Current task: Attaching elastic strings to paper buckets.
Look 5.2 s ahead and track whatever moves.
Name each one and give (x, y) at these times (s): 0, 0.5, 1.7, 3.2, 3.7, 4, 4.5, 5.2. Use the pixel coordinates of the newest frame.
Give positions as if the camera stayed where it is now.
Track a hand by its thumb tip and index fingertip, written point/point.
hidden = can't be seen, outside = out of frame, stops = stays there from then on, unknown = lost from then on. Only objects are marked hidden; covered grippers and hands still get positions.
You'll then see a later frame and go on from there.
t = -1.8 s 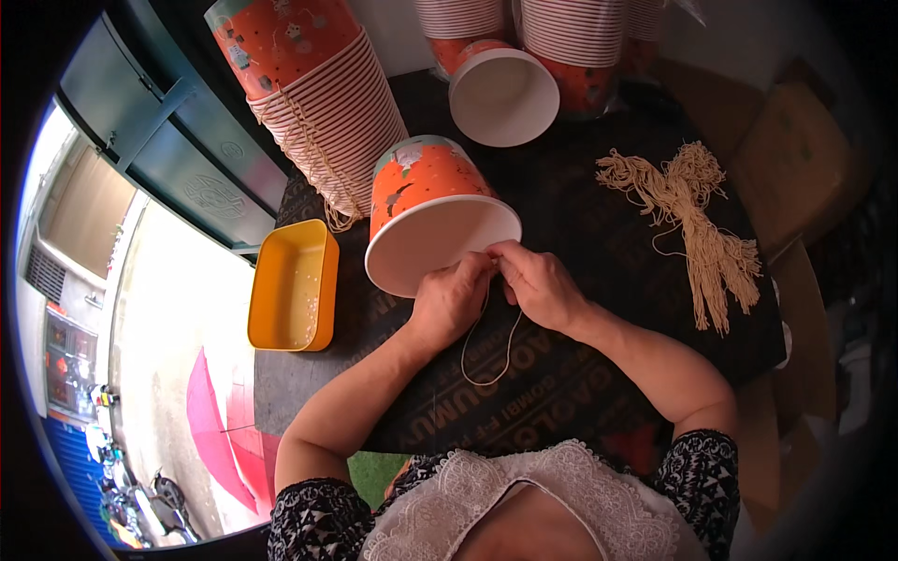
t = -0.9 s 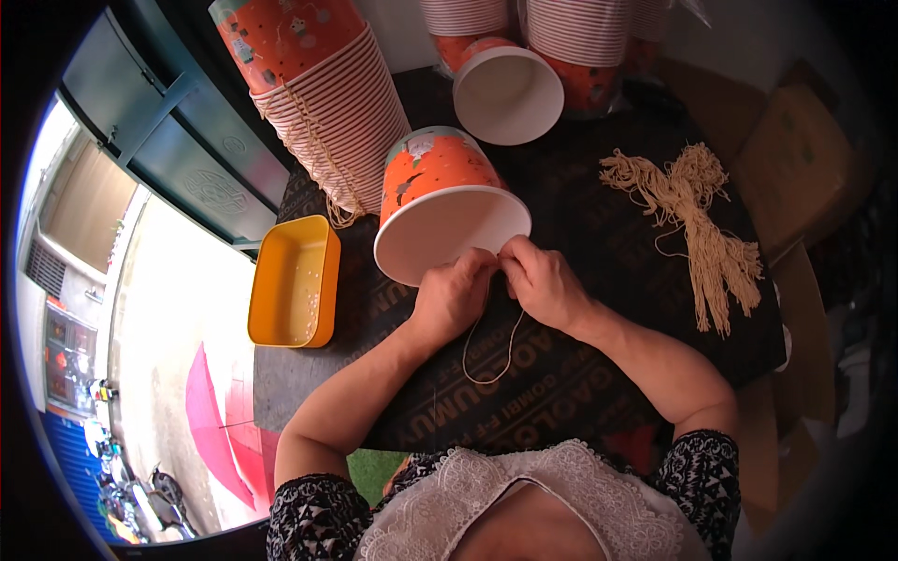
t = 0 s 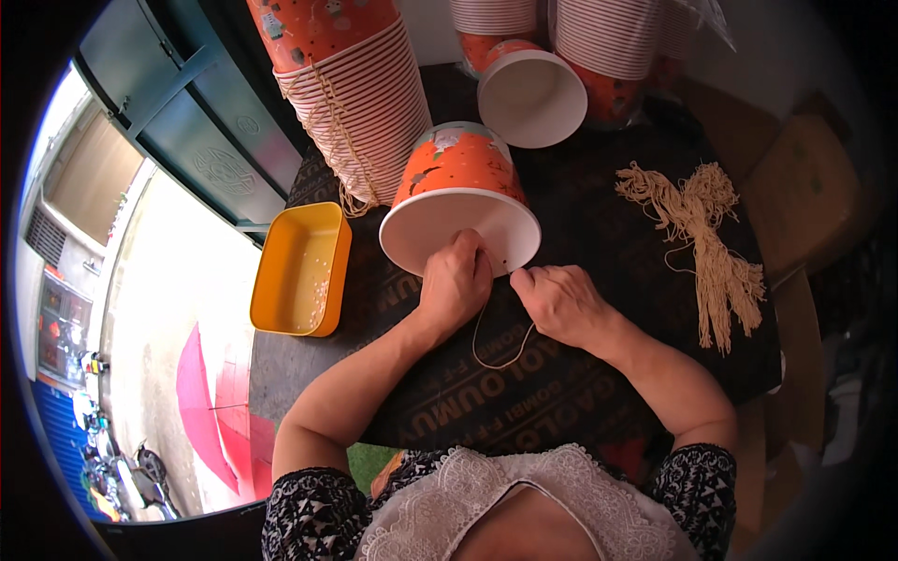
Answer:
orange paper bucket: (460, 198) (466, 201) (443, 226) (452, 217) stops
beige elastic string: (495, 366) (495, 363) (503, 371) (508, 352) (584, 302) (636, 276) (623, 271) (625, 268)
left hand: (482, 254)/(481, 250) (503, 268)/(498, 275) (499, 260)/(495, 267) (505, 279)/(507, 273) (499, 265)/(497, 267) (498, 261)/(497, 266) (499, 260)/(499, 266) (489, 251)/(496, 247)
right hand: (529, 286)/(531, 287) (534, 287)/(531, 282) (520, 269)/(522, 259) (517, 272)/(520, 269) (593, 240)/(608, 239) (551, 240)/(556, 230) (521, 267)/(518, 250) (510, 269)/(509, 261)

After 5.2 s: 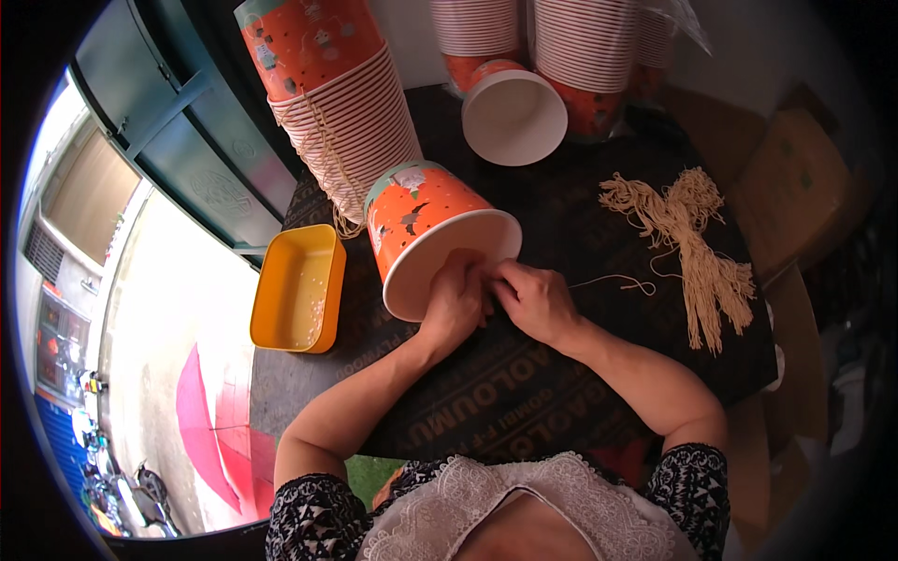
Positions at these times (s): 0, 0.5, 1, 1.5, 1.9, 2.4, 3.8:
left hand: (478, 267)/(485, 263) (484, 288)/(494, 270) (482, 288)/(484, 274) (485, 289)/(483, 279) (483, 287)/(483, 279) (483, 284)/(481, 276) (492, 291)/(489, 279)

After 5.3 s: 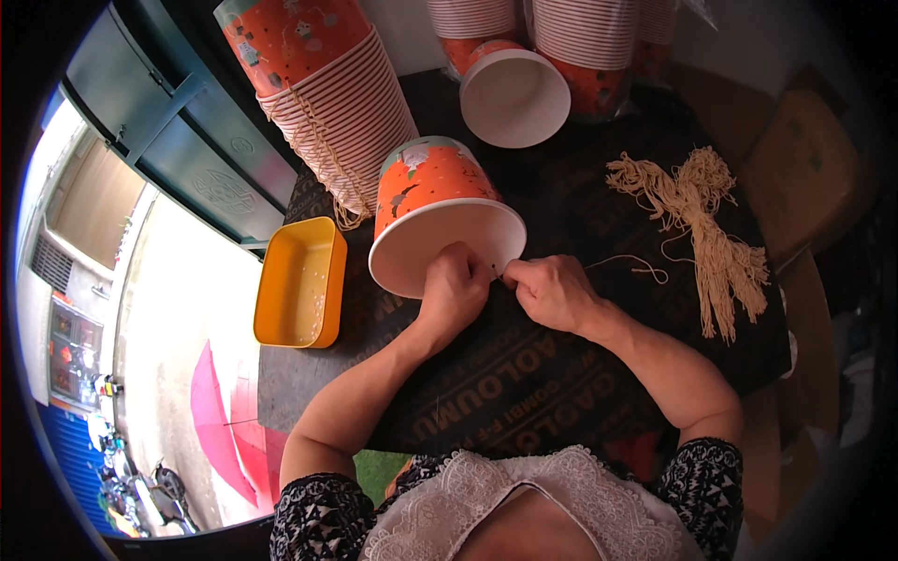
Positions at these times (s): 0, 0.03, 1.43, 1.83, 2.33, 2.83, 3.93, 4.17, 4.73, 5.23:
orange paper bucket: (443, 215) (444, 215) (485, 227) (481, 224) (427, 185) (455, 238) (413, 230) (434, 233) stops
beige elastic string: (619, 257) (619, 256) hidden (640, 277) (492, 242) (491, 235) (510, 208) (533, 195) (532, 176) (505, 218)
left hand: (478, 263)/(476, 268) (478, 263)/(476, 268) (490, 360)/(502, 318) (431, 262)/(414, 230) (417, 251)/(438, 245) (456, 315)/(460, 327) (429, 300)/(439, 283) (475, 319)/(480, 283) (500, 307)/(509, 303) (479, 240)/(479, 252)
right hand: (521, 280)/(513, 281) (520, 280)/(513, 281) (560, 218)/(544, 187) (545, 227)/(534, 194) (517, 258)/(523, 246) (521, 239)/(533, 255) (581, 192)/(577, 255) (596, 177)/(581, 240) (578, 192)/(551, 182) (515, 235)/(518, 240)

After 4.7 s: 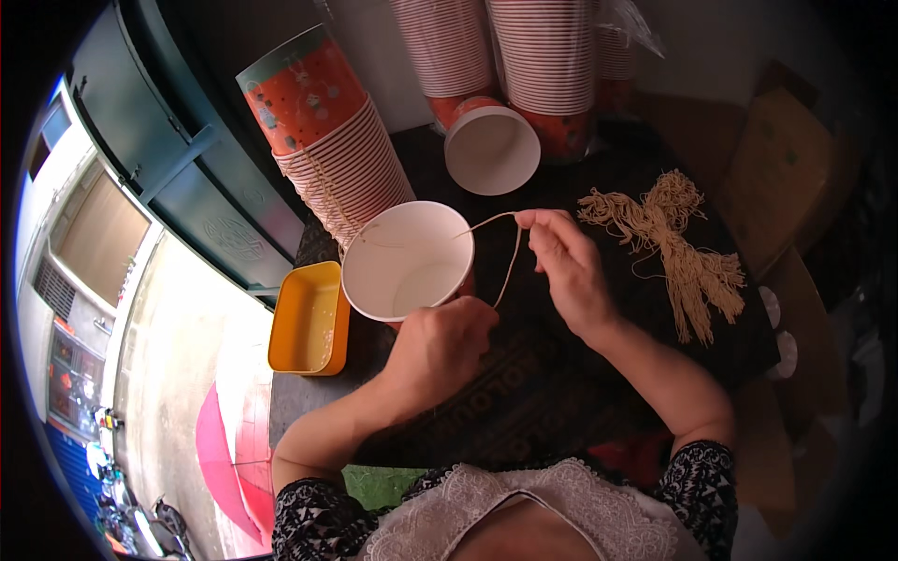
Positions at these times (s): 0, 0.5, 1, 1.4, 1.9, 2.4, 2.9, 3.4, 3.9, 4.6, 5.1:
beige elastic string: (498, 216) (477, 252) (477, 270) (475, 269) (476, 269) (476, 270) (472, 271) (478, 256) (481, 242) stops
left hand: (480, 326)/(488, 322) (458, 270)/(459, 281) (409, 251)/(415, 267) (411, 254)/(414, 270) (415, 258)/(416, 271) (414, 261)/(416, 270) (456, 309)/(458, 285) (441, 290)/(445, 283) (428, 285)/(428, 277) (425, 284)/(422, 280) (438, 282)/(441, 276)
right hand: (536, 225)/(515, 220) (486, 264)/(490, 269) (495, 299)/(508, 301) (491, 299)/(501, 301) (490, 302)/(501, 303) (491, 302)/(499, 301) (488, 301)/(490, 294) (499, 252)/(497, 245) (496, 288)/(498, 285) (487, 296)/(493, 294) (483, 291)/(481, 288)

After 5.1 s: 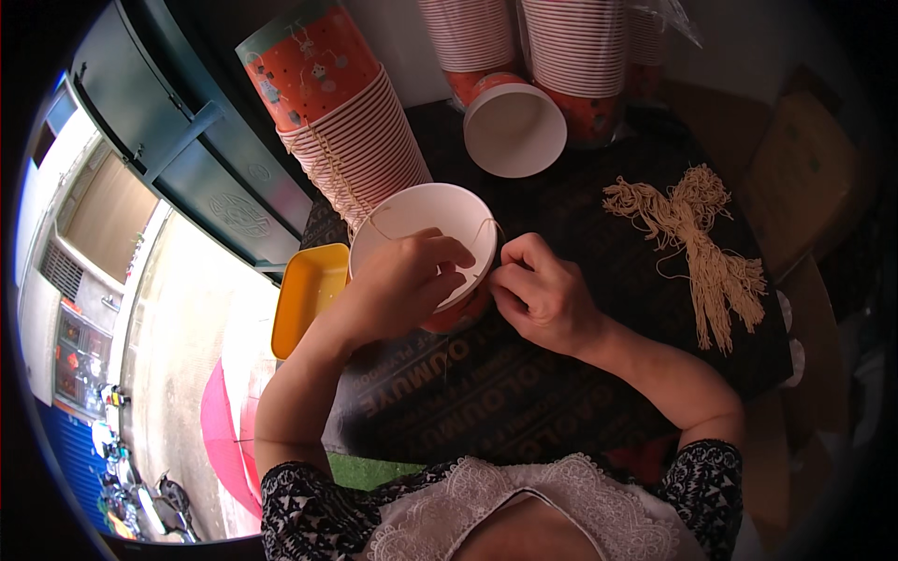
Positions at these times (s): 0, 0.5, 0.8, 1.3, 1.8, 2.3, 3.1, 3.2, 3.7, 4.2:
orange paper bucket: (427, 248) (425, 246) (422, 247) (457, 256) (449, 249) (462, 239) (464, 238) (464, 237) (458, 239) (455, 247)
beige elastic string: (498, 229) (498, 228) (377, 254) (447, 272) (442, 270) (438, 268) (477, 275) (472, 279) (448, 347) (445, 348)
left hand: (455, 274)/(458, 267) (470, 277)/(468, 276) (479, 289)/(473, 289) (484, 323)/(485, 315) (480, 306)/(480, 305) (489, 296)/(495, 295) (508, 300)/(508, 292) (504, 301)/(504, 295) (495, 290)/(493, 291) (494, 295)/(496, 296)
right hand: (502, 285)/(501, 282) (500, 282)/(497, 274) (514, 278)/(500, 256) (516, 308)/(516, 308) (511, 305)/(506, 286) (514, 301)/(510, 251) (507, 307)/(484, 286) (494, 335)/(473, 318) (522, 288)/(513, 273) (518, 281)/(507, 265)

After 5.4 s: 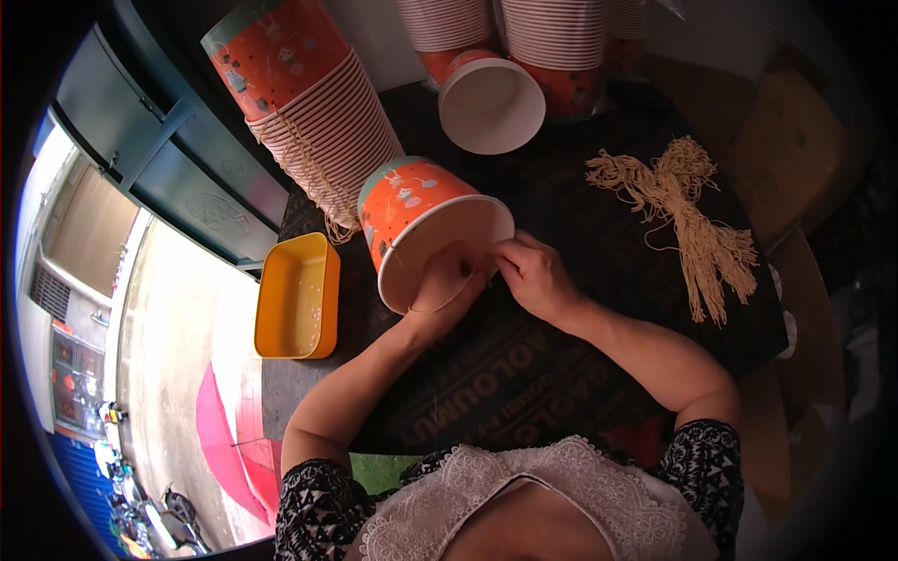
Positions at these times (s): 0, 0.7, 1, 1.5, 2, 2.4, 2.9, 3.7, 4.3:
beige elastic string: (428, 311) (448, 341) (448, 340) (435, 329) (439, 333) (442, 335) (441, 331) (440, 330) (436, 326)

